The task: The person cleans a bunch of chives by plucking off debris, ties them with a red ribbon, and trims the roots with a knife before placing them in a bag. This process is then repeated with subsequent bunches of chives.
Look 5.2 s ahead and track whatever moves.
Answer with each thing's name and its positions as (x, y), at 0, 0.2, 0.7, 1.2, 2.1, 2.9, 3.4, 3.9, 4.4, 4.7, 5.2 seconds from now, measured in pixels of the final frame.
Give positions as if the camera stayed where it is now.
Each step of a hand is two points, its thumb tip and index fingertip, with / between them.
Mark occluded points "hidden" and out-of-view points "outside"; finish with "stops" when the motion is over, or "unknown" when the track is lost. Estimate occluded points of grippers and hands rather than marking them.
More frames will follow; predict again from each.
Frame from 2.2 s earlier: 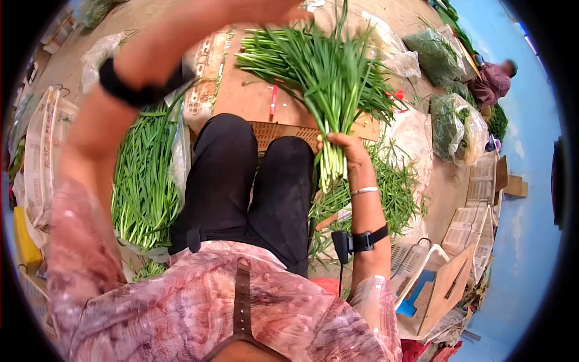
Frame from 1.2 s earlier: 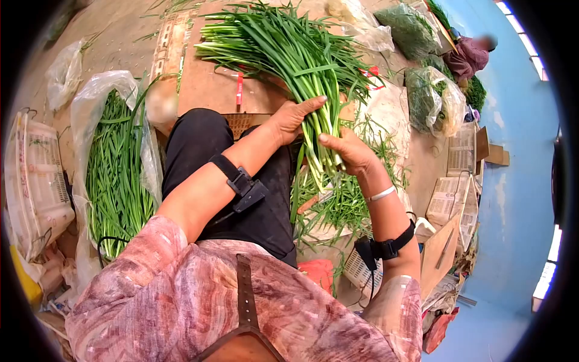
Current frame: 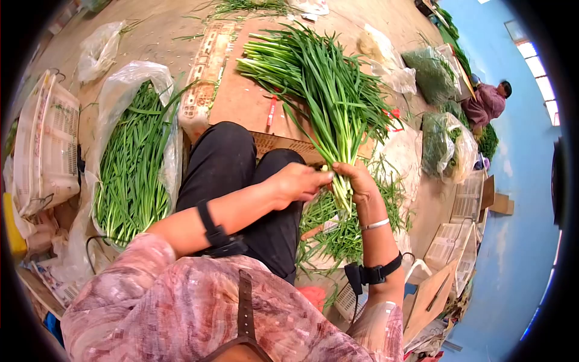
bunch of green chives: (334, 119) (332, 110) (343, 63) (341, 58) (394, 50) (337, 94) (340, 107) (339, 107) (339, 106) (338, 105) (410, 183)
left hand: (329, 173)/(325, 177) (337, 124)/(344, 135) (364, 101)/(362, 78) (330, 102)/(344, 74) (380, 92)/(375, 84) (326, 134)/(334, 141) (331, 130)/(343, 141) (337, 141)/(346, 143) (336, 151)/(340, 147) (335, 148)/(339, 147) (361, 210)/(369, 202)
right hand: (333, 163)/(329, 158) (327, 171)/(326, 163) (315, 136)/(333, 111) (307, 105)/(314, 94) (344, 84)/(347, 78) (328, 105)/(323, 120) (350, 143)/(352, 146) (341, 151)/(352, 147) (340, 154)/(351, 149) (333, 164)/(339, 156) (337, 258)/(340, 229)

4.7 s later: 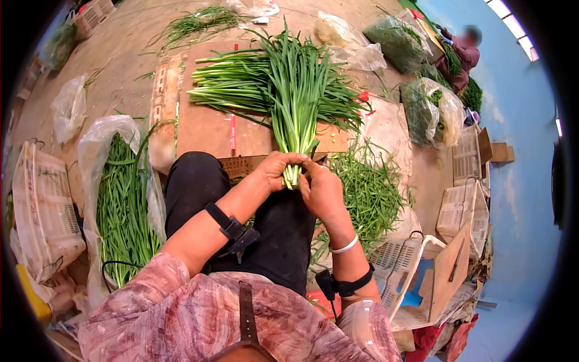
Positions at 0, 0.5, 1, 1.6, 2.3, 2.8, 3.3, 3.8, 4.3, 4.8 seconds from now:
bunch of green chives: (296, 109) (386, 174) (279, 215) (257, 220) (253, 216) (253, 217) (254, 216) (255, 229) (263, 245) (250, 235)
left hand: (303, 154)/(308, 152) (338, 216)/(346, 205) (184, 245)/(198, 226) (168, 240)/(178, 222) (169, 241)/(185, 219) (169, 242)/(186, 220) (171, 238)/(183, 220) (163, 224)/(181, 208) (185, 215)/(222, 200) (200, 211)/(231, 195)
right hand: (302, 173)/(308, 162) (318, 273)/(313, 246) (334, 269)/(334, 255) (377, 246)/(378, 238) (305, 233)/(310, 227) (320, 231)/(314, 234) (308, 238)/(309, 233) (381, 246)/(377, 245) (314, 251)/(342, 204) (298, 257)/(298, 232)

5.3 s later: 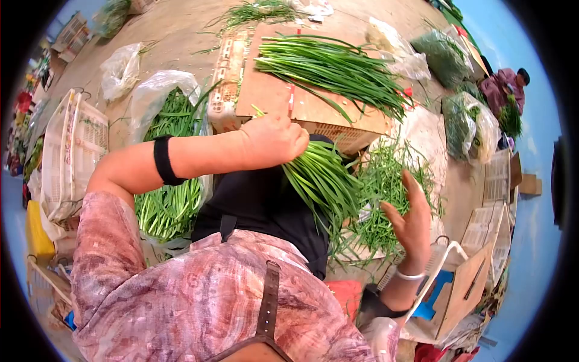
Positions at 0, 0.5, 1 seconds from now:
bunch of green chives: (315, 174) (321, 164) (349, 132)
left hand: (288, 143)/(296, 131) (279, 132)/(289, 121) (292, 97)/(295, 48)
right hand: (381, 208)/(407, 173) (289, 167)/(304, 116) (340, 130)/(345, 109)

